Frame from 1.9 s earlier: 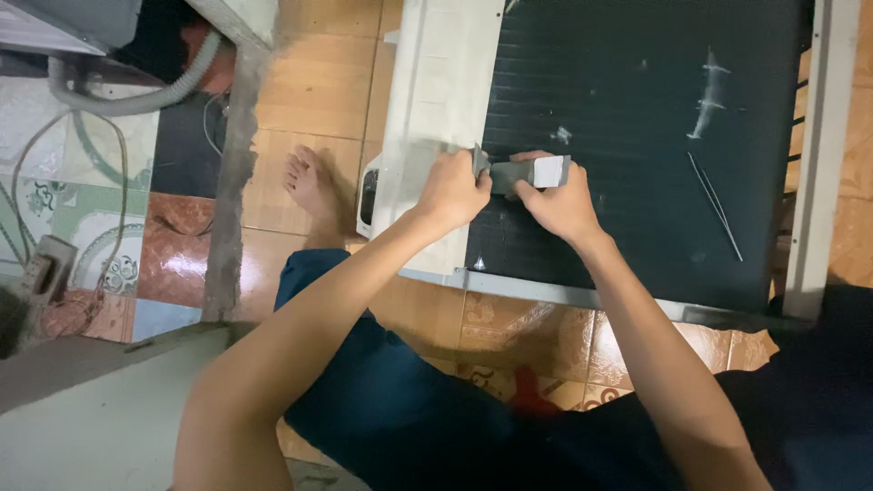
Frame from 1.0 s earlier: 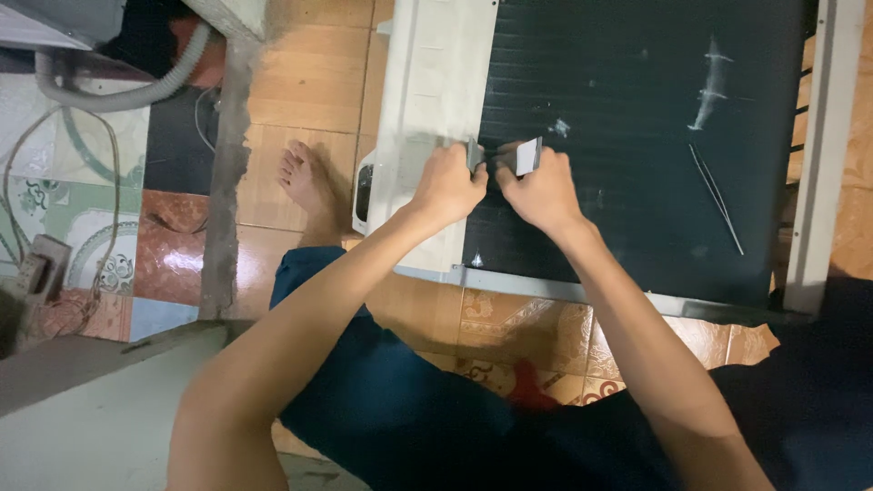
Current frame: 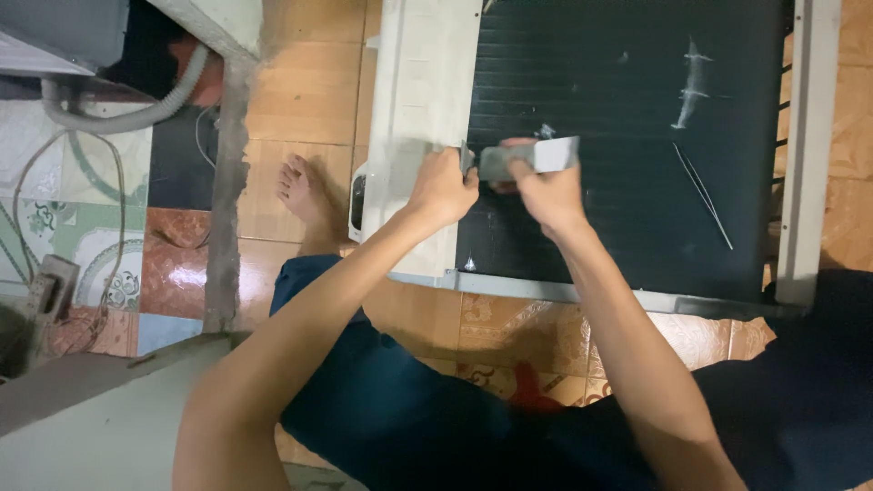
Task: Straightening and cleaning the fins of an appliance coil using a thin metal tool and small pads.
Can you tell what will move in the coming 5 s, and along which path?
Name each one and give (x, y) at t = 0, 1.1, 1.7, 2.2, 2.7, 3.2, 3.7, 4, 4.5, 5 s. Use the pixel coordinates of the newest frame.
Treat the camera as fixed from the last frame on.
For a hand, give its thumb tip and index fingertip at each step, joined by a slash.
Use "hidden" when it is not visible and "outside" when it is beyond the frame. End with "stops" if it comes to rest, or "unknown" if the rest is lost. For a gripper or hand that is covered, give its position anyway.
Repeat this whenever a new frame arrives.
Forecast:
plain grey metal plate: (467, 158) (447, 133) (436, 142) (451, 194) (452, 220) (481, 193) (471, 177) (396, 145) (403, 128) (396, 117)
grey metal plate with white end: (529, 158) (521, 302) (587, 465) (635, 251) (576, 241) (562, 238) (519, 211) (443, 165) (444, 166) (424, 143)
metal tweezers: (703, 196) (703, 196) (703, 196) (703, 196) (703, 196) (703, 196) (703, 196) (684, 197) (696, 185) (601, 240)
left hand: (477, 166)/(465, 174) (450, 143)/(452, 131) (441, 152)/(446, 138) (457, 200)/(467, 186) (454, 224)/(467, 210) (519, 176)/(523, 187) (513, 195)/(499, 173) (425, 159)/(426, 161) (429, 154)/(429, 130) (411, 136)/(388, 99)
right hand: (508, 170)/(495, 146) (492, 352)/(481, 342) (612, 460)/(622, 477) (606, 268)/(599, 233) (587, 254)/(587, 231) (575, 300)/(576, 271) (660, 217)/(674, 202) (688, 212)/(704, 205) (708, 202)/(710, 199) (614, 246)/(601, 228)

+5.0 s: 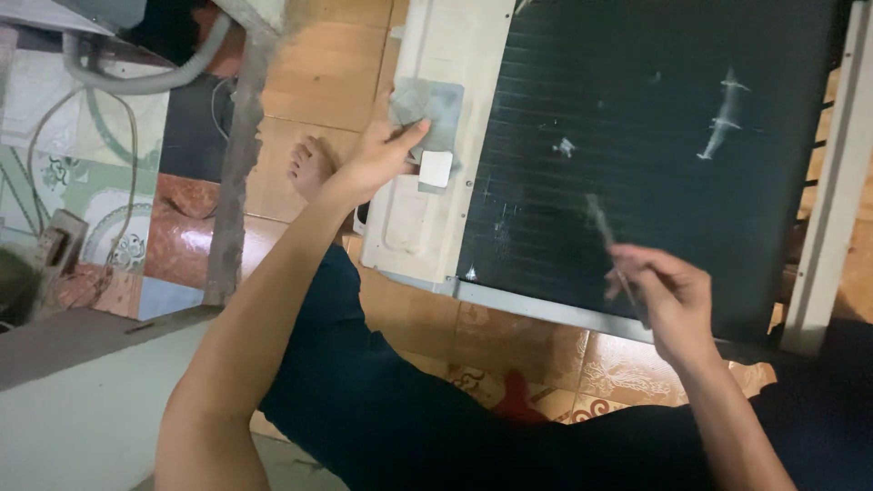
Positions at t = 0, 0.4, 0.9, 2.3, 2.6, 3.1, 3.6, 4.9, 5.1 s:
plain grey metal plate: (412, 105) (436, 121) (427, 123) (431, 119) stops
metal tweezers: (617, 262) (582, 314) (547, 295) (527, 310) (520, 308) stops
left hand: (426, 128)/(405, 85) (427, 132)/(433, 113) (422, 133)/(420, 117) (434, 128)/(424, 115) (435, 128)/(423, 119) (434, 130)/(423, 116) (433, 126)/(418, 124) (432, 127)/(422, 118) (432, 128)/(422, 116)
right hand: (629, 269)/(618, 249) (564, 313)/(568, 291) (550, 311)/(553, 292) (507, 310)/(511, 293) (498, 303)/(504, 291) (498, 305)/(502, 292) (501, 307)/(507, 297) (498, 311)/(498, 293) (498, 309)/(497, 294)

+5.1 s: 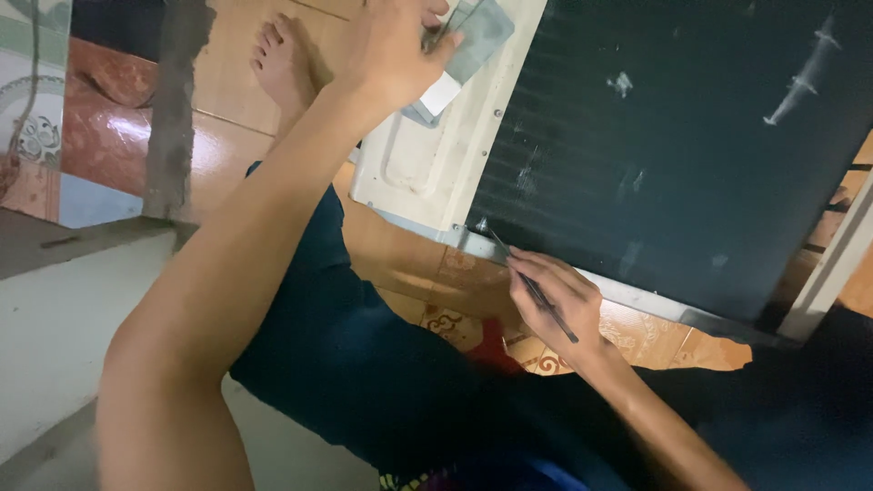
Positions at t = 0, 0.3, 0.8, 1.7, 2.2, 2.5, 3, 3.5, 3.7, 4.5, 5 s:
metal tweezers: (533, 285) (533, 285) (534, 284) (539, 287) (543, 274) (550, 264) (547, 276) (547, 277) (548, 276) (538, 273) (531, 272)
left hand: (452, 39)/(440, 19) (451, 36)/(440, 15) (454, 32)/(435, 20) (449, 48)/(435, 32) (460, 46)/(440, 38) (459, 42)/(441, 27) (453, 42)/(435, 34) (442, 44)/(427, 37) (408, 85)/(397, 77) (408, 106)/(399, 97) unknown
right hand: (510, 277)/(513, 261) (511, 278)/(512, 261) (514, 275)/(514, 259) (513, 278)/(516, 257) (513, 260)/(521, 241) (516, 258)/(526, 235) (515, 251)/(518, 250) (518, 252)/(520, 254) (518, 252)/(520, 254) (508, 249)/(507, 246) (497, 253)/(501, 238)

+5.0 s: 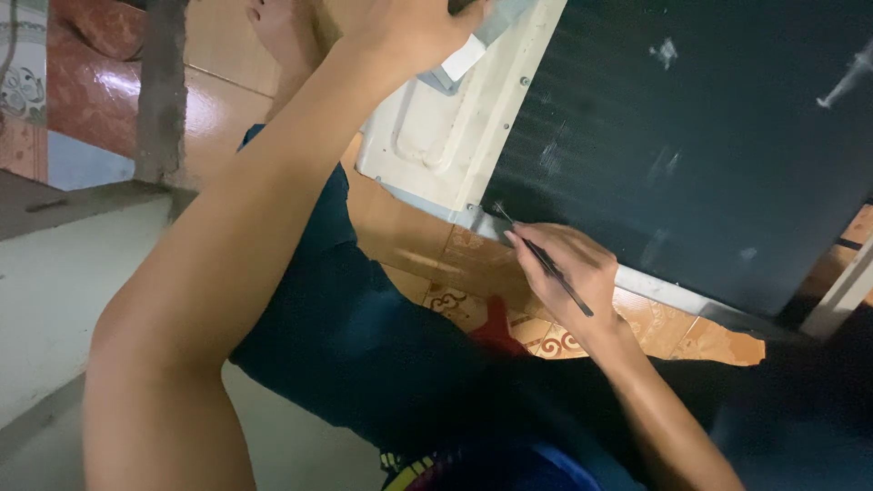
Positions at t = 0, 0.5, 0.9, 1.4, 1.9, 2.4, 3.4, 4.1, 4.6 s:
metal tweezers: (547, 263) (528, 269) (501, 280) (488, 284) (500, 284) (513, 283) (515, 282) (523, 293) (522, 280)
right hand: (511, 242)/(517, 226) (504, 248)/(506, 230) (497, 260)/(495, 241) (489, 261)/(485, 251) (498, 270)/(490, 249) (495, 256)/(502, 236) (494, 257)/(505, 241) (500, 251)/(509, 241) (504, 246)/(512, 236)

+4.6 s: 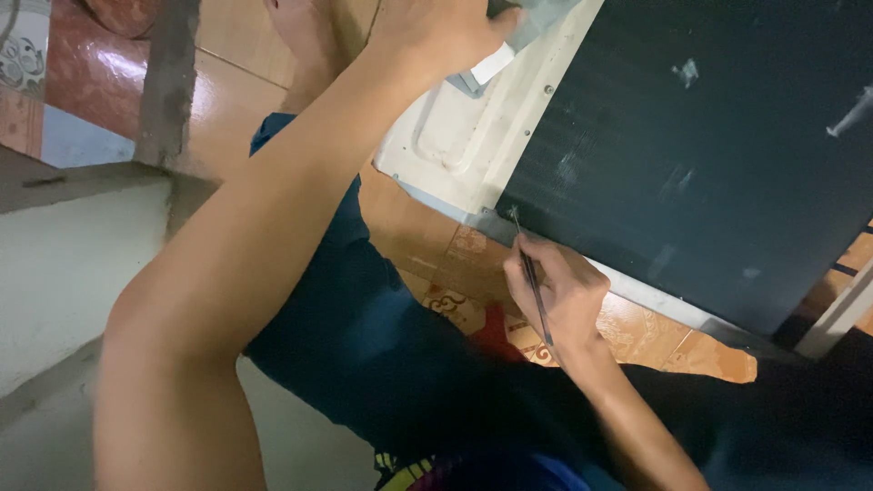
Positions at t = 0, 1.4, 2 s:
metal tweezers: (533, 285) (562, 141) (548, 150)
right hand: (517, 251)/(525, 241) (519, 160)/(524, 186) (511, 171)/(524, 197)

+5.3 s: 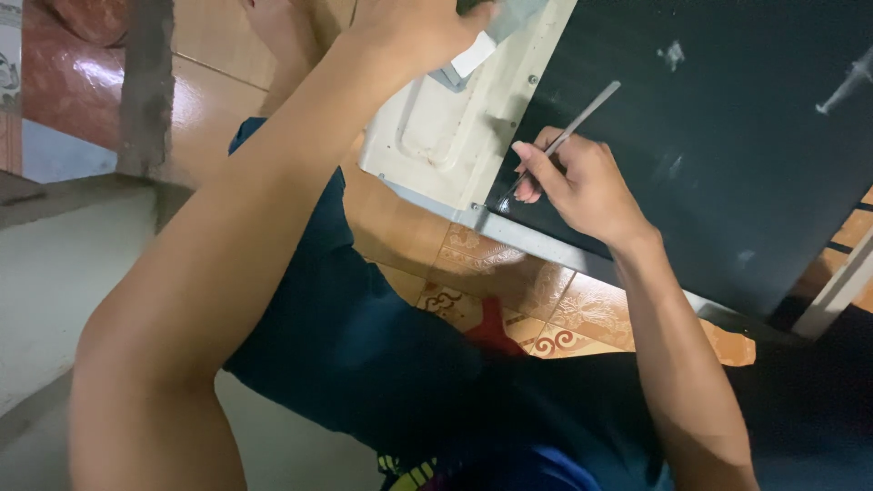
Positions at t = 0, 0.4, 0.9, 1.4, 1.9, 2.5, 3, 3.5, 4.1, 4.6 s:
metal tweezers: (561, 140) (553, 140) (575, 138) (569, 139) (552, 131) (582, 132) (564, 134) (553, 141) (552, 141) (565, 147)
left hand: (484, 3)/outside (484, 4)/(463, 1) (478, 7)/outside (473, 9)/(456, 1) (474, 6)/outside (474, 8)/outside (476, 7)/(460, 2) (479, 5)/outside (476, 3)/(459, 3) outside/(452, 16)
right hand: (520, 152)/(523, 175) (512, 156)/(518, 181) (539, 142)/(537, 168) (531, 143)/(533, 167) (514, 148)/(521, 179) (542, 135)/(540, 162) (523, 144)/(529, 168) (512, 152)/(523, 181) (512, 151)/(518, 181) (528, 148)/(525, 181)

